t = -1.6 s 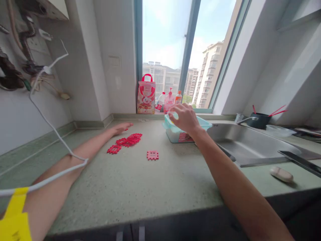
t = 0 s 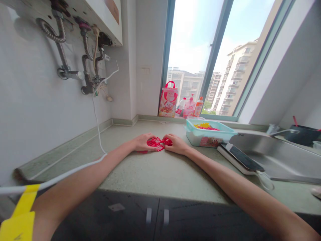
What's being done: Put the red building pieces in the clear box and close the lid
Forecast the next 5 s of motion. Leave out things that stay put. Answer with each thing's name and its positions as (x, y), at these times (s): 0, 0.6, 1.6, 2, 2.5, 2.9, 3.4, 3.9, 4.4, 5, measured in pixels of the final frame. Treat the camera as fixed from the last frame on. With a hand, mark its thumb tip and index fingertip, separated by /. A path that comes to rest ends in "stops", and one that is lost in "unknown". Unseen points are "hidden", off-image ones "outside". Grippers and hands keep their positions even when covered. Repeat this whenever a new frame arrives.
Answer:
handful of red building pieces: (165, 143) (173, 131) (206, 125) stops
bunch of red gear-edged building pieces: (166, 143) (177, 147) (176, 146) (162, 147) (165, 136) (160, 144) (163, 138) (160, 145) (167, 145) (221, 113)
small stack of red building pieces: (152, 143) (154, 143) (145, 149) (145, 149) (145, 149) (145, 149) (145, 149) (145, 149) (156, 145) (160, 153)
left hand: (158, 151)/(158, 141) (157, 151)/(160, 140) (151, 147)/(151, 140) (150, 144)/(149, 139) (150, 145)/(149, 141) (153, 148)/(152, 143) (155, 148)/(153, 144) (147, 140)/(148, 138) (150, 146)/(152, 143) (151, 159)/(152, 153)
right hand: (165, 146)/(163, 141) (173, 136)/(165, 132) (179, 151)/(171, 146) (164, 150)/(161, 146) (163, 140)/(163, 134) (162, 148)/(160, 144) (165, 142)/(164, 138) (160, 150)/(160, 146) (169, 150)/(169, 145) (218, 117)/(225, 114)

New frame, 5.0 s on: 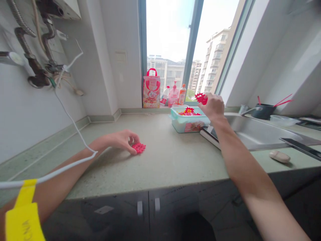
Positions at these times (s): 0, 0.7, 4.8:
light blue plastic storage box: (190, 120) (190, 120) (162, 132)
bunch of red gear-edged building pieces: (202, 98) (169, 123) (169, 123)
small stack of red building pieces: (139, 148) (138, 141) (147, 120)
left hand: (136, 154)/(137, 147) (144, 148)/(143, 144) (140, 127)/(139, 125)
right hand: (199, 103)/(205, 99) (143, 144)/(144, 144) unknown

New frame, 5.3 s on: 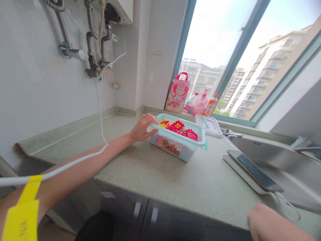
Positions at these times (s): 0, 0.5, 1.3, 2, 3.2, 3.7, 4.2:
clear lid with teal handle: (209, 125) (209, 125) (208, 124) (206, 114) (174, 119) (175, 124) (175, 124)
left hand: (158, 130)/(158, 127) (155, 127)/(158, 121) (153, 131)/(158, 122) (153, 130)/(158, 122) (147, 121)/(154, 110) (142, 112)/(153, 114) (150, 115)/(159, 113)

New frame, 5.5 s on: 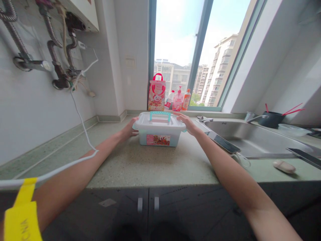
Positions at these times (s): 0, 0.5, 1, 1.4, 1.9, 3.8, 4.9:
light blue plastic storage box: (159, 137) (156, 138) (154, 139) (156, 141) (156, 143) (186, 123) (184, 124)
clear lid with teal handle: (160, 121) (157, 121) (154, 122) (157, 124) (157, 125) (187, 113) (186, 113)

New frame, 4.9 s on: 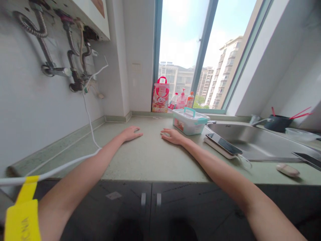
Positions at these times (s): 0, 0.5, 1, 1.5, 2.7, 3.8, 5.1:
light blue plastic storage box: (189, 125) (189, 125) (189, 125) (182, 125) (154, 139) stops
clear lid with teal handle: (190, 115) (190, 115) (190, 115) (184, 116) (155, 123) stops
left hand: (143, 134)/(140, 131) (143, 135)/(140, 131) (143, 135)/(140, 130) (143, 134)/(140, 130) (137, 121)/(142, 117) (132, 121)/(139, 117) (134, 123)/(134, 126)
right hand: (162, 136)/(160, 131) (191, 114)/(198, 101) (193, 117)/(199, 114) (194, 118)/(195, 113) (174, 121)/(168, 120) (177, 120)/(174, 124) (167, 125)/(161, 124)

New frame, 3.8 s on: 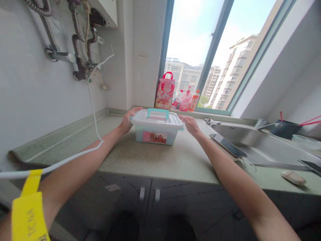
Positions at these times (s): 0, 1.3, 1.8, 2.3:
clear lid with teal handle: (157, 118) (157, 119) (159, 115) (201, 104)
left hand: (135, 114)/(142, 111) (136, 117)/(137, 119) (138, 117)/(141, 119) (138, 118)/(142, 120)
right hand: (181, 117)/(177, 121) (171, 121)/(165, 120) (174, 118)/(168, 115) (194, 115)/(201, 109)

